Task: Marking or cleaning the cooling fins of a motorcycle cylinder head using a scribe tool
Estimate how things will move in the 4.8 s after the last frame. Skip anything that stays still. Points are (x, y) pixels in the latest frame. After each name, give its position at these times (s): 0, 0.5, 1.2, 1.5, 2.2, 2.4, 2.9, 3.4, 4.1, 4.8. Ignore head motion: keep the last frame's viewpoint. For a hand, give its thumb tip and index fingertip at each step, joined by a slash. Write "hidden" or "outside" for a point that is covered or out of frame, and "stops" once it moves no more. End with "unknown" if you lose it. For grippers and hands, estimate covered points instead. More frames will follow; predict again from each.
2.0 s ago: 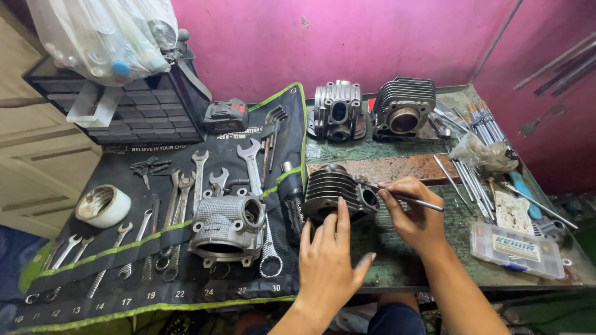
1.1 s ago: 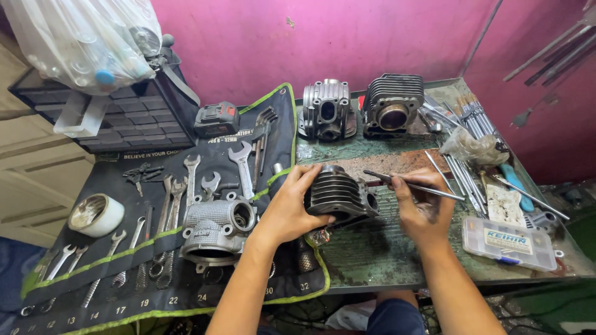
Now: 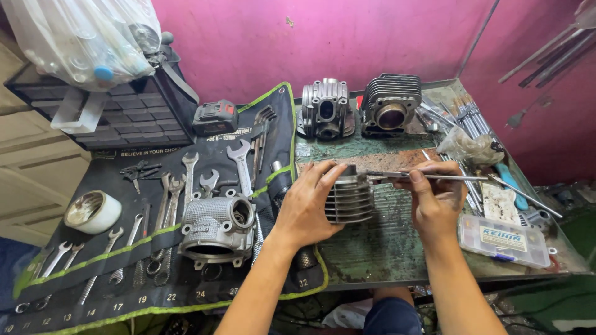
dark finned motorcycle cylinder: (346, 196) (341, 197) (341, 201) (339, 200) (336, 197) (336, 196) (335, 193) (334, 193) stops
long thin metal scribe tool: (425, 176) (410, 181) (398, 163) (400, 163) (406, 181) (414, 176) (400, 190) (401, 197) (372, 212) (392, 192)
left hand: (342, 222)/(346, 162) (338, 220)/(338, 168) (342, 221)/(334, 174) (342, 221)/(333, 172) (335, 221)/(327, 168) (334, 220)/(325, 164) (335, 216)/(325, 159) (335, 215)/(323, 160) (336, 219)/(315, 165) (334, 220)/(314, 162)
right hand: (417, 169)/(426, 172) (393, 177)/(404, 178) (381, 162)/(391, 161) (385, 160)/(395, 162) (384, 174)/(398, 174) (394, 170)/(411, 167) (374, 190)/(386, 187) (374, 192)/(386, 192) (352, 212)/(358, 205) (365, 188)/(380, 188)

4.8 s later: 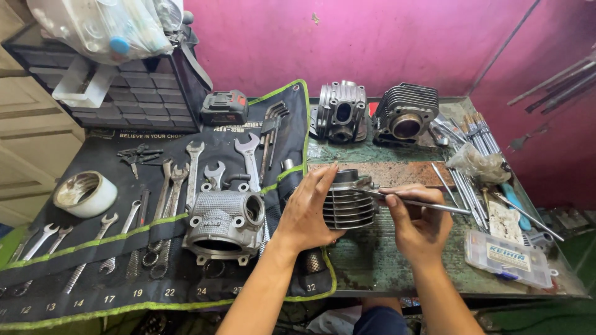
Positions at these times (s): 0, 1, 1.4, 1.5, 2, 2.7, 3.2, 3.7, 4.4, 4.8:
long thin metal scribe tool: (413, 202) (422, 187) (429, 187) (423, 186) (416, 184) (419, 192) (424, 189) (424, 187) (416, 192) (422, 188)
right hand: (385, 195)/(400, 196) (409, 178)/(417, 183) (416, 178)/(423, 182) (407, 179)/(417, 181) (406, 178)/(414, 180) (398, 184)/(408, 185) (408, 181)/(418, 183) (405, 182)/(413, 185) (397, 185)/(407, 187) (405, 183)/(414, 185)

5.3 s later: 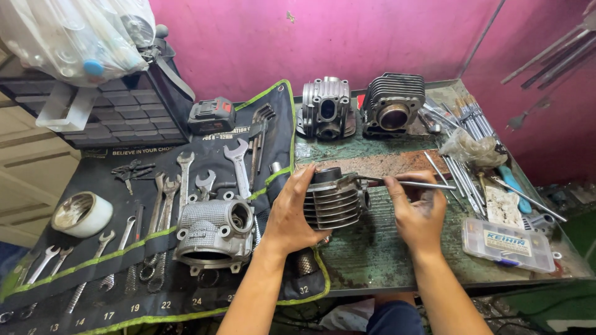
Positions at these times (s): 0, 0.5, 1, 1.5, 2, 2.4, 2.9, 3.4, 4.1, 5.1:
long thin metal scribe tool: (406, 182) (408, 183) (420, 187) (399, 230) (381, 227) (374, 226) (409, 193) (414, 194) (414, 199) (405, 205)
right hand: (387, 177)/(398, 179) (390, 177)/(400, 179) (405, 180)/(414, 184) (380, 225)/(388, 224) (356, 219)/(362, 219) (350, 221)/(357, 218) (388, 191)/(399, 187) (395, 188)/(405, 192) (399, 189)/(409, 194) (388, 195)/(396, 199)

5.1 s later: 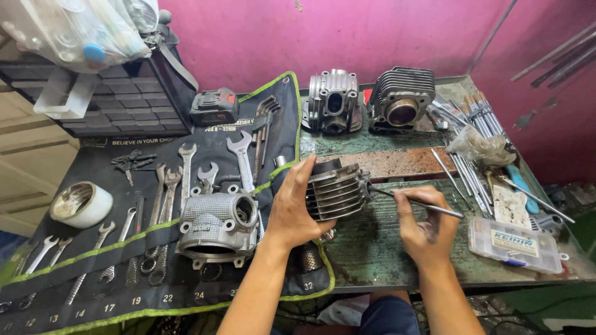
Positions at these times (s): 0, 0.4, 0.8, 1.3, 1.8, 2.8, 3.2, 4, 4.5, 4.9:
long thin metal scribe tool: (415, 202) (417, 198) (418, 228) (382, 226) (424, 219) (427, 206) (408, 223) (422, 197) (414, 216) (424, 196)
left hand: (335, 214)/(313, 153) (334, 213)/(315, 153) (335, 217)/(318, 158) (339, 213)/(320, 159) stops
right hand: (398, 192)/(406, 196) (396, 188)/(403, 193) (398, 222)/(410, 221) (358, 225)/(363, 219) (396, 215)/(410, 211) (402, 205)/(413, 203) (382, 216)/(387, 210) (405, 189)/(413, 192) (386, 207)/(398, 212) (403, 189)/(414, 193)

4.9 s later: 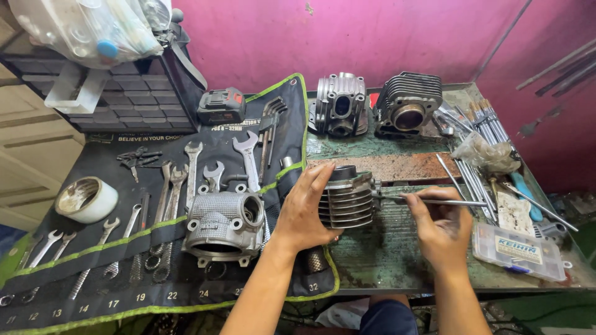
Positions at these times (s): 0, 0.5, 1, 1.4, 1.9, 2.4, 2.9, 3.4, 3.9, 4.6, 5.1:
long thin metal scribe tool: (431, 201) (434, 199) (430, 195) (436, 197) (424, 171) (426, 179) (433, 181) (429, 181) (423, 185) stops
right hand: (410, 194)/(421, 198) (423, 190)/(430, 195) (415, 187)/(422, 191) (418, 187)/(428, 191) (409, 166)/(418, 168) (405, 173)/(414, 176) (415, 172)/(426, 174) (413, 172)/(422, 175) (405, 176)/(416, 178) (400, 181)/(411, 182) (403, 182)/(414, 182)

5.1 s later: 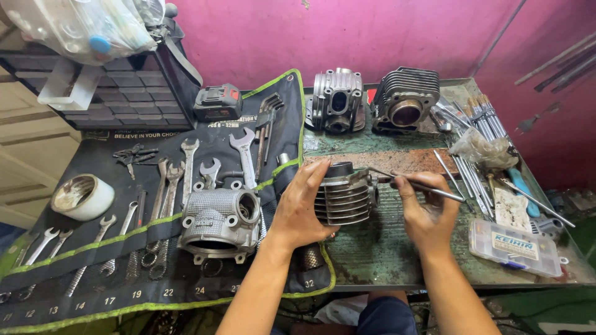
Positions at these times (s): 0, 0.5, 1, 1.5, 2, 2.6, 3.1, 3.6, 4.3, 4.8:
long thin metal scribe tool: (416, 184) (415, 185) (416, 184) (419, 188) (426, 181) (427, 195) (427, 219) (423, 210) (428, 190) (421, 187)
right hand: (399, 178)/(409, 177) (395, 180)/(405, 180) (396, 179)/(408, 180) (395, 180)/(407, 181) (408, 172)/(420, 175) (410, 188)/(425, 190) (401, 212)/(413, 212) (403, 203)/(414, 205) (405, 185)/(417, 185) (399, 188)/(406, 186)

